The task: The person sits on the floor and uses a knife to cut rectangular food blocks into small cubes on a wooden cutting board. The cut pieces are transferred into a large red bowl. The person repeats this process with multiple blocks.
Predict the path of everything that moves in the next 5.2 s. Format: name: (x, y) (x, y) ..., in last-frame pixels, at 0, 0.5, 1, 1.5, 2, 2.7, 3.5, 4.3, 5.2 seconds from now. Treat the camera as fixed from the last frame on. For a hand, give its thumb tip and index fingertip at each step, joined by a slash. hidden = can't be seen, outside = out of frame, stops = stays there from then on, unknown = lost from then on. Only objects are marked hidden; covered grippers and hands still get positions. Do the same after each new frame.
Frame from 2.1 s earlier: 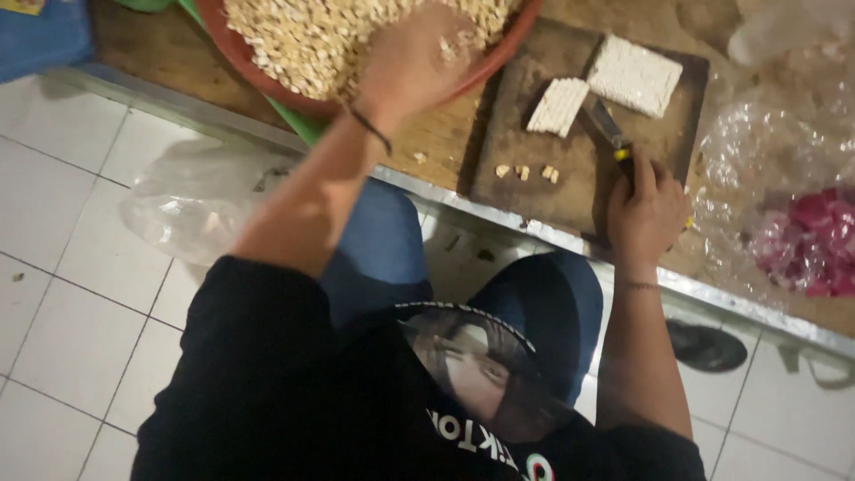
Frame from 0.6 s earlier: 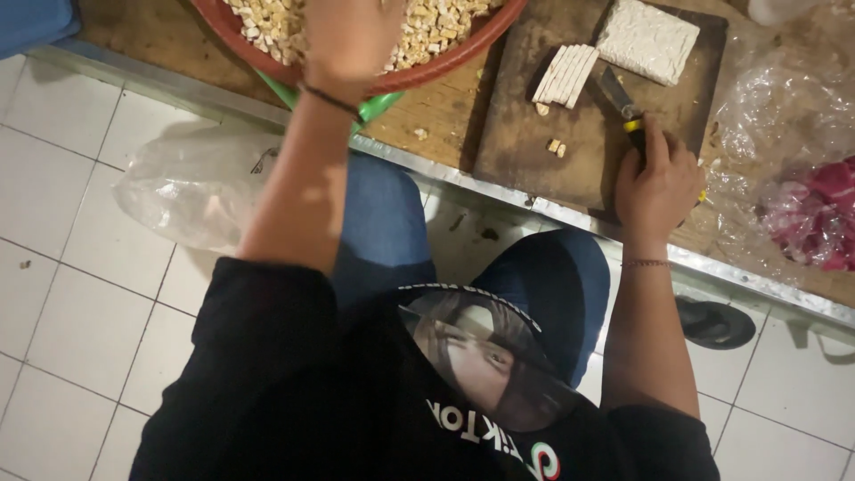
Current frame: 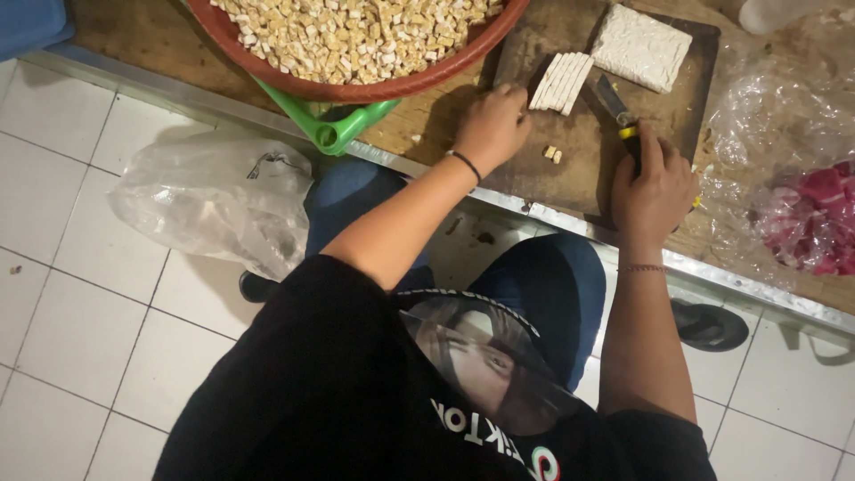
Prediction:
yellow and black utility knife: (627, 131) (625, 132) (622, 134) (623, 140) (623, 141) (623, 143) (531, 223) (526, 219) (524, 211)
thin tempeh strip: hidden hidden hidden hidden (539, 85) (506, 156) (511, 176) stops
left hand: (528, 118)/(519, 109) (475, 37)/(475, 2) (539, 164)/(558, 159) (498, 79)/(497, 51) (526, 98)/(528, 84) (492, 161)/(495, 146) (516, 181)/(518, 173) stops
right hand: (635, 163)/(643, 127) (633, 163)/(642, 127) (627, 162)/(638, 126) (626, 169)/(638, 132) (626, 171)/(641, 133) (628, 172)/(640, 137) (528, 255)/(540, 214) (525, 241)/(533, 199) (522, 235)/(530, 193)

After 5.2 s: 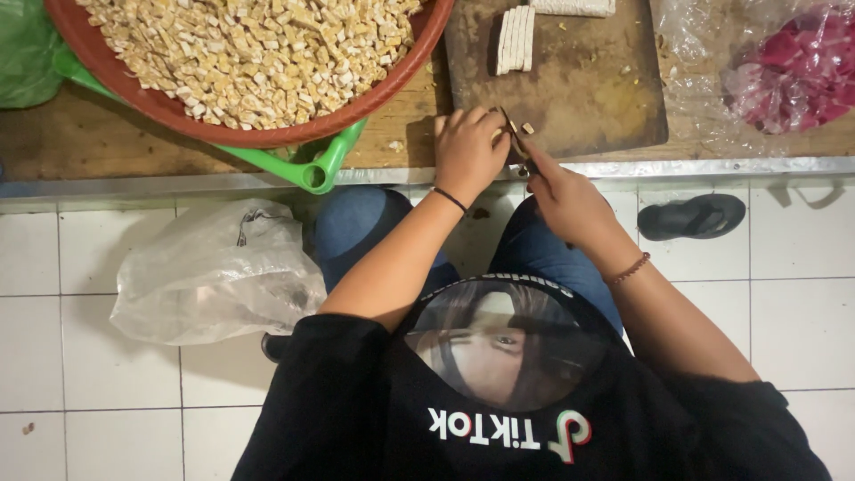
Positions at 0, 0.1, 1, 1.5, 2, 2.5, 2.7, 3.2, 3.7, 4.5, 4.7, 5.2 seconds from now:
yellow and black utility knife: (526, 158) (526, 157) (522, 157) (527, 174) (518, 157) (526, 175) (537, 170) (513, 153) (530, 174) (518, 165) (523, 175) (519, 157)
thin tempeh strip: (500, 131) (499, 130) (492, 133) (494, 132) (488, 135) (489, 135) (490, 134) (484, 136) stops
left hand: (505, 132)/(501, 127) (505, 132)/(500, 127) (499, 137)/(496, 126) (500, 135)/(496, 124) (495, 138)/(491, 125) (495, 135)/(491, 128) (502, 138)/(493, 117) (493, 138)/(488, 128) (498, 139)/(490, 120) (492, 138)/(487, 131) (492, 136)/(486, 126) (490, 136)/(483, 121)
right hand: (534, 181)/(526, 139) (533, 181)/(525, 141) (531, 183)/(523, 139) (538, 202)/(531, 161) (528, 185)/(520, 143) (533, 201)/(527, 160) (546, 199)/(541, 162) (522, 178)/(515, 136) (540, 199)/(533, 159) (528, 190)/(519, 151) (532, 198)/(524, 157) (530, 183)/(521, 141)

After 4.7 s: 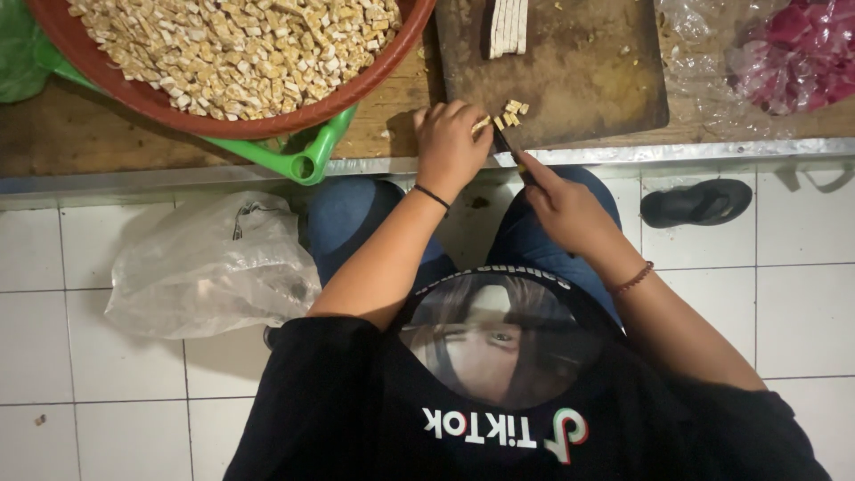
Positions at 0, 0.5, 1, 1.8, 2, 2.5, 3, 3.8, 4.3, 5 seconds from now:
yellow and black utility knife: (520, 166) (516, 148) (517, 161) (508, 146) (515, 159) (513, 149) (516, 159) (506, 149) (528, 149) (570, 150)
left hand: (489, 126)/(482, 115) (486, 126)/(479, 111) (486, 123)/(482, 113) (484, 122)/(478, 114) (485, 121)/(480, 112) (483, 123)/(476, 110) (481, 121)/(474, 112) (480, 124)/(473, 124) (483, 113)/(482, 103) (523, 105)/(525, 83)
right hand: (529, 190)/(521, 148) (526, 174)/(518, 131) (528, 185)/(519, 146) (520, 171)/(509, 129) (526, 181)/(515, 140) (523, 174)/(513, 130) (528, 185)/(518, 145) (518, 175)/(506, 135) (541, 176)/(532, 132) (580, 174)/(576, 131)

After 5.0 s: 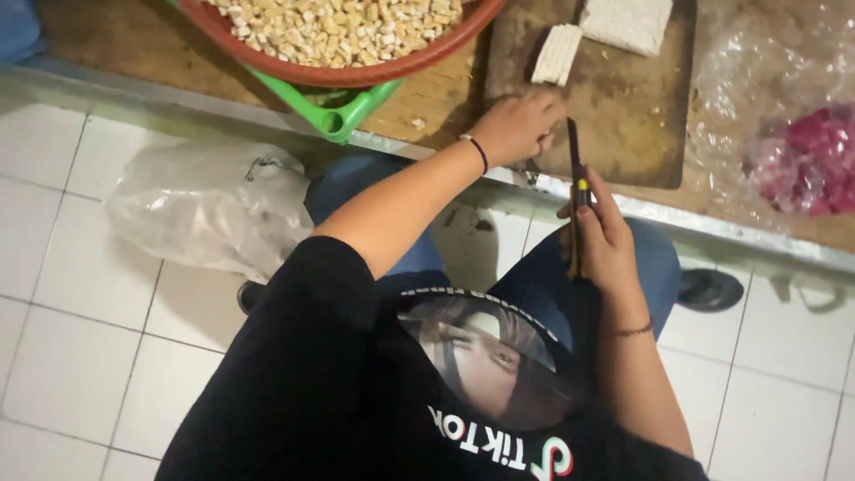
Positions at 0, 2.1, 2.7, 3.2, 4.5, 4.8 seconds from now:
yellow and black utility knife: (580, 187) (576, 179) (570, 187) (562, 190) stops
thin tempeh strip: (542, 53) (542, 53) (542, 53) (542, 53) (508, 153) (519, 147)
left hand: (547, 138)/(554, 118) (511, 92)/(518, 77) (494, 93)/(502, 86) (478, 16)/(468, 11) (498, 141)/(494, 141) (511, 145)/(510, 130)
right hand: (583, 211)/(589, 171) (576, 204)/(585, 162) (571, 211)/(578, 172) (563, 213)/(570, 175) (562, 216)/(571, 180) (559, 220)/(567, 181)

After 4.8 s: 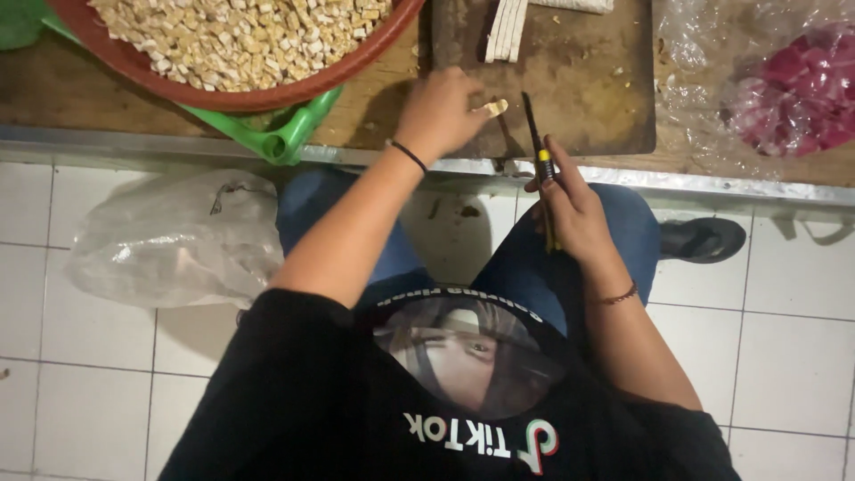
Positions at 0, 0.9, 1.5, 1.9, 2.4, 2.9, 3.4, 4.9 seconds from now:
yellow and black utility knife: (542, 158) (510, 168) (505, 160) (499, 166) (510, 180) (491, 164) (509, 188) (497, 199)
thin tempeh strip: (489, 110) (479, 122) (473, 126) (469, 130) (467, 133) (464, 132) (465, 136) (460, 142)
left hand: (482, 109)/(478, 93) (489, 125)/(488, 120) (480, 131)/(483, 116) (479, 132)/(479, 125) (478, 136)/(475, 118) (475, 134)/(474, 128) (477, 137)/(474, 122) (469, 144)/(468, 132)
right hand: (547, 184)/(549, 139) (519, 195)/(514, 152) (513, 188)/(510, 146) (507, 188)/(503, 146) (517, 207)/(515, 165) (500, 189)/(495, 146) (515, 214)/(514, 172) (506, 227)/(503, 186)

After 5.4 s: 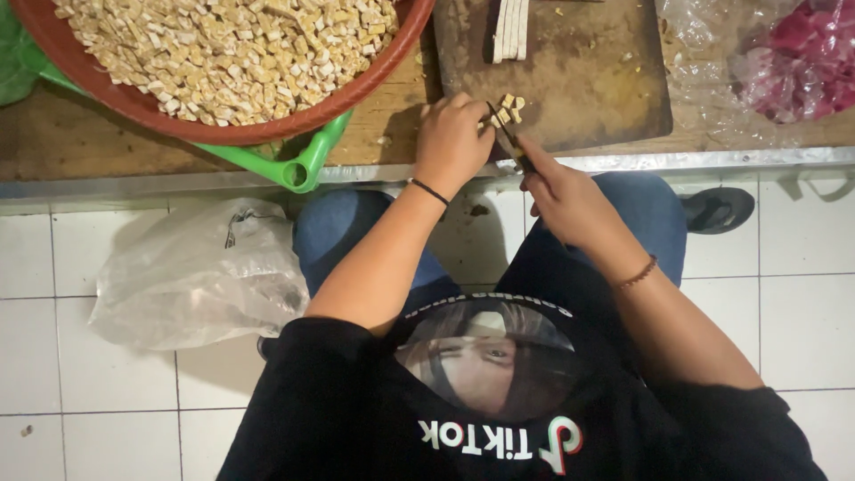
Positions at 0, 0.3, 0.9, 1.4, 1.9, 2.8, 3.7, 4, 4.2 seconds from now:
yellow and black utility knife: (518, 154) (513, 155) (529, 162) (509, 162) (532, 174) (517, 182) (510, 177) (538, 168) (558, 160)
left hand: (491, 126)/(488, 114) (490, 124)/(485, 119) (485, 130)/(481, 116) (483, 128)/(480, 126) (487, 136)/(475, 112) (481, 132)/(471, 123) (474, 131)/(468, 125) (481, 129)/(478, 118) (510, 138)/(506, 95)
right hand: (532, 179)/(521, 134) (528, 181)/(517, 139) (542, 190)/(532, 143) (522, 187)/(511, 143) (543, 201)/(534, 158) (531, 208)/(520, 166) (525, 206)/(515, 163) (551, 196)/(543, 154) (566, 185)/(562, 143)

